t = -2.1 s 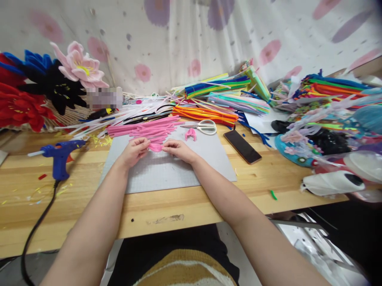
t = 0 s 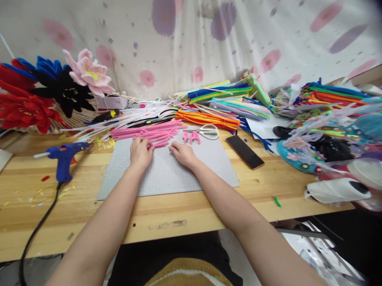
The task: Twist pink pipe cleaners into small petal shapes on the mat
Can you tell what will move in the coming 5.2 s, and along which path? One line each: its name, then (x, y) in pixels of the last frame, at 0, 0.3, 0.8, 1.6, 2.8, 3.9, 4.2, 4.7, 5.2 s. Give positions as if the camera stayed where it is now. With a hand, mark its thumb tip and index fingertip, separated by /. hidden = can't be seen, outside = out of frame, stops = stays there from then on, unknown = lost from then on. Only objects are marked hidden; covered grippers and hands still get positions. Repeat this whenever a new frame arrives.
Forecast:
bent pink pipe cleaner: (158, 145) (159, 145) (160, 145) (162, 147) (162, 146) (163, 148) stops
left hand: (153, 146)/(153, 146) (151, 144)/(154, 143) (152, 143)/(156, 142) (164, 145)/(162, 138) (166, 140)/(159, 144) (168, 144)/(162, 149) (166, 145)/(161, 150) (160, 141)/(157, 143) (154, 146)/(152, 145)
right hand: (170, 147)/(171, 151) (173, 145)/(172, 145) (169, 145)/(168, 137) (165, 153)/(161, 153) (164, 148)/(162, 148) (163, 151)/(162, 153) (166, 148)/(167, 151) (167, 145)/(169, 149) (166, 152)/(168, 154)

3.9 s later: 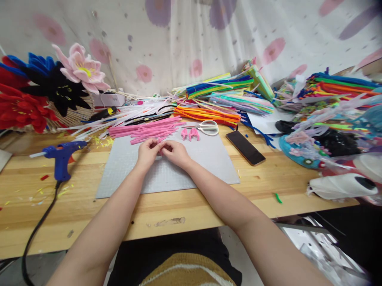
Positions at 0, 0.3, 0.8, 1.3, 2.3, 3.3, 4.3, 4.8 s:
bent pink pipe cleaner: (161, 146) (163, 147) (163, 145) (162, 147) (164, 147) (167, 153) (168, 152) (169, 150)
left hand: (166, 142)/(160, 146) (164, 143)/(159, 147) (158, 139)/(155, 141) (152, 144)/(150, 143) (153, 138)/(155, 138) (172, 153)/(171, 155) (169, 156)/(169, 153) (170, 157)/(167, 150)
right hand: (161, 149)/(160, 151) (164, 146)/(165, 149) (165, 142)/(167, 147) (164, 149)/(166, 152) (170, 137)/(170, 138) (165, 146)/(170, 146) (168, 140)/(166, 143) (169, 140)/(168, 142)

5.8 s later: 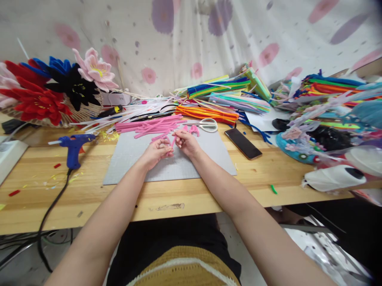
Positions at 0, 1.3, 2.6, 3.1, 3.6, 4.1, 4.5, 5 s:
bent pink pipe cleaner: (172, 145) (164, 145) (157, 143) (157, 141) (155, 145) (158, 144) (153, 139) (148, 141)
left hand: (173, 148)/(168, 143) (163, 148)/(164, 148) (154, 136)/(150, 137) (161, 139)/(153, 138) (155, 135)/(155, 138) (155, 134)/(154, 137) (148, 130)/(152, 130) (135, 131)/(143, 131)
right hand: (174, 132)/(174, 134) (175, 142)/(169, 134) (166, 144)/(166, 144) (166, 137)/(168, 135) (170, 133)/(173, 131) (161, 141)/(159, 138) (156, 143)/(150, 137) (149, 147)/(152, 150)

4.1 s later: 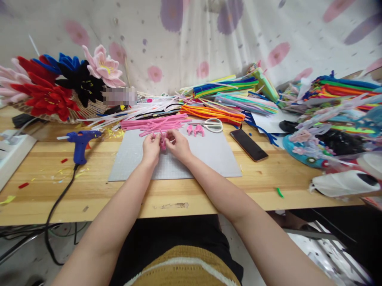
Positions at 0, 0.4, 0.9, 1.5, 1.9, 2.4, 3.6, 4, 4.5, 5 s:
bent pink pipe cleaner: (163, 142) (158, 137) (153, 139) (152, 144) (152, 142) (152, 137) (150, 138) (147, 140) (158, 134) (161, 147)
left hand: (160, 132)/(159, 136) (154, 128)/(158, 128) (140, 128)/(149, 129) (135, 127)/(133, 135) (128, 126)/(138, 130) (141, 126)/(146, 123) (142, 128)/(147, 126) (141, 129)/(145, 129) (158, 129)/(160, 132) (163, 141)/(163, 143)
right hand: (166, 140)/(164, 136) (161, 141)/(155, 135) (154, 145)/(156, 148) (156, 150)/(160, 155) (152, 147)/(155, 145) (156, 141)/(156, 149) (154, 144)/(155, 144) (153, 146)/(154, 147) (160, 141)/(161, 141) (174, 139)/(175, 137)

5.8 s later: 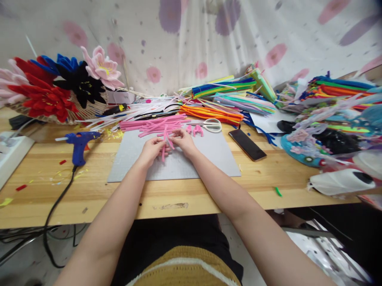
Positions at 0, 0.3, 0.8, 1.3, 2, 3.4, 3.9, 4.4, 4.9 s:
left hand: (168, 142)/(166, 142) (173, 143)/(167, 143) (172, 145)/(167, 144) (168, 146)/(165, 138) (171, 146)/(169, 146) (168, 146)/(168, 141) (168, 145)/(167, 141) (169, 145)/(167, 142) (169, 142)/(162, 135)
right hand: (169, 138)/(172, 133) (167, 138)/(170, 134) (170, 138)/(171, 135) (178, 133)/(179, 131) (175, 134)/(176, 132) (181, 132)/(181, 128) (173, 137)/(173, 135) (176, 135)/(176, 133) (168, 140)/(168, 139)

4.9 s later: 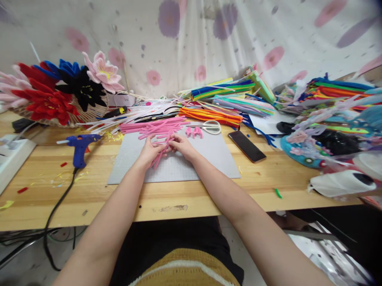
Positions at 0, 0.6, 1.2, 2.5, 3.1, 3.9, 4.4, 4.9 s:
bent pink pipe cleaner: (165, 149) (168, 146) (169, 143) (162, 145) (162, 150) (163, 145) stops
left hand: (169, 144)/(162, 137) (170, 144)/(168, 147) (169, 142)/(167, 140) (162, 139)/(163, 139) (164, 140)/(169, 143) (161, 133)/(161, 136) (160, 135)/(158, 139) (164, 140)/(162, 137)
right hand: (168, 142)/(168, 141) (179, 129)/(180, 134) (171, 131)/(173, 137) (165, 142)/(165, 145) (163, 148)/(167, 153) (163, 146)/(163, 151) (160, 147)/(164, 146) (163, 144)/(166, 139)

